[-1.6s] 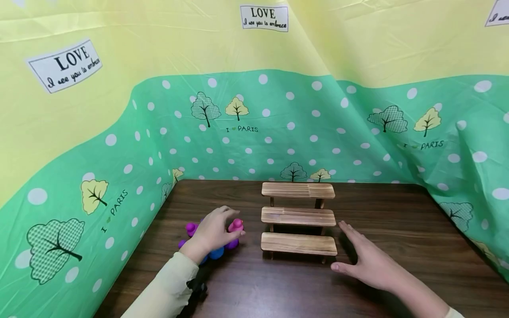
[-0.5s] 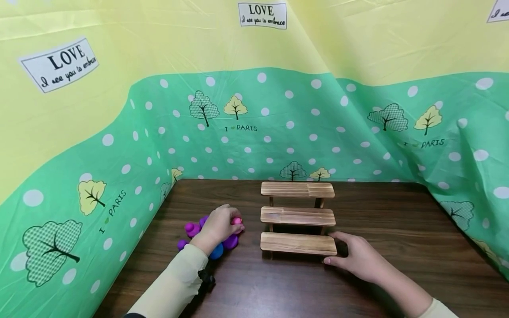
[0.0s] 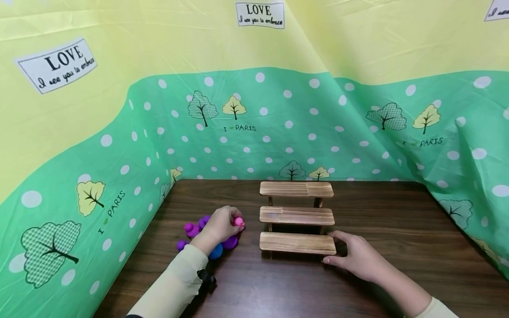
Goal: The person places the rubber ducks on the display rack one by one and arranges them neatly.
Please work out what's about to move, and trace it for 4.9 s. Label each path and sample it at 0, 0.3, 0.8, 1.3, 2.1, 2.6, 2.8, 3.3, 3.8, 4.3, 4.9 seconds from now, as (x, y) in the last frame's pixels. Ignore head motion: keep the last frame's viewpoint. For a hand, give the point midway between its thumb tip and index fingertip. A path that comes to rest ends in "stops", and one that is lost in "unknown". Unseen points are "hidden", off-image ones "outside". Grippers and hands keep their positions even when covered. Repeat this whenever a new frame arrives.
pink rubber duck: (238, 222) (239, 222) (240, 222) (240, 222) (244, 198) (260, 187) (268, 185) (292, 183) (309, 183) (319, 185) (319, 186)
left hand: (250, 225) (250, 224) (251, 226) (251, 222) (251, 196) (269, 187) (277, 185) (303, 182) (321, 184) (330, 186) (329, 185)

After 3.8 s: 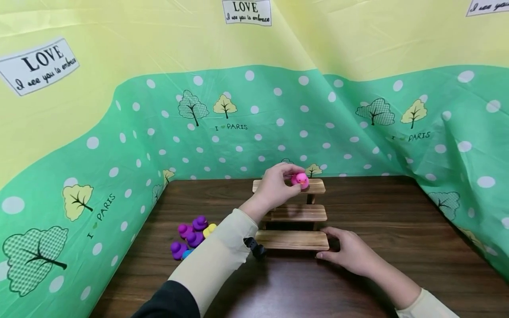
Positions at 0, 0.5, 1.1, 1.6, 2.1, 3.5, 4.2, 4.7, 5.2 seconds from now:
pink rubber duck: (301, 180) (310, 182) stops
left hand: (312, 181) (321, 182) (320, 182) (308, 176) (276, 175) (210, 209) (210, 220) stops

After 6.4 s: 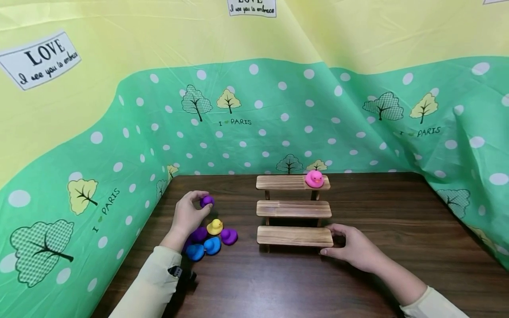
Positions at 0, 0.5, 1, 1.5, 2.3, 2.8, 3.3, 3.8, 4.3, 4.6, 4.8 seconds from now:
purple rubber duck: (207, 201) (211, 195) (218, 188) (228, 181) (242, 176) (249, 174) (260, 174) (270, 176) (280, 177) (285, 177) (287, 178)
left hand: (217, 201) (220, 194) (228, 187) (238, 180) (251, 175) (258, 173) (269, 172) (280, 174) (290, 175) (295, 175) (298, 176)

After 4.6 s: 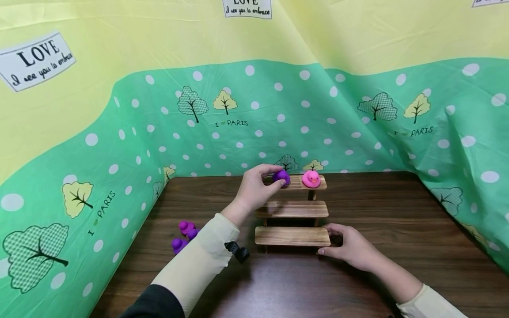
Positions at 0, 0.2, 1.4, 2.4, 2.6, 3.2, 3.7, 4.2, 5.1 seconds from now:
left hand: (292, 176) (295, 176) (296, 177) (247, 185) (234, 189) (205, 209) (192, 222) stops

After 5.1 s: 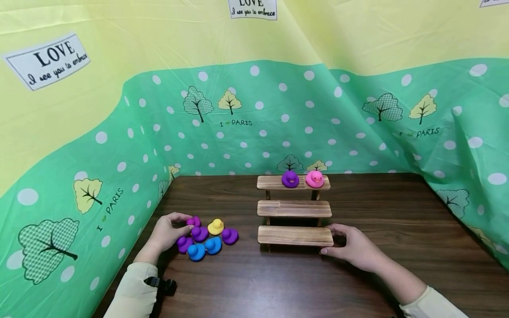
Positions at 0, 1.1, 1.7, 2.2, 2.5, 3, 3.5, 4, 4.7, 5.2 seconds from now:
magenta rubber duck: (193, 223) (197, 204) (219, 192) (235, 183) (244, 178) (258, 176) (269, 177) stops
left hand: (198, 224) (204, 202) (227, 192) (244, 183) (253, 179) (268, 175) (280, 176) (280, 177) (280, 179) (274, 179)

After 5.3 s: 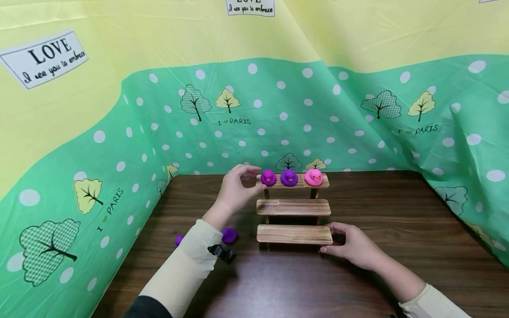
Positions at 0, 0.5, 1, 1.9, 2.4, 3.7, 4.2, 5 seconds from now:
purple rubber duck: (200, 234) (200, 234) (200, 234) (199, 232) (200, 229) (199, 220) (207, 210) (219, 208)
left hand: (270, 179) (250, 188) (224, 206) (204, 234) (206, 231) (206, 219) (213, 209) (226, 208)

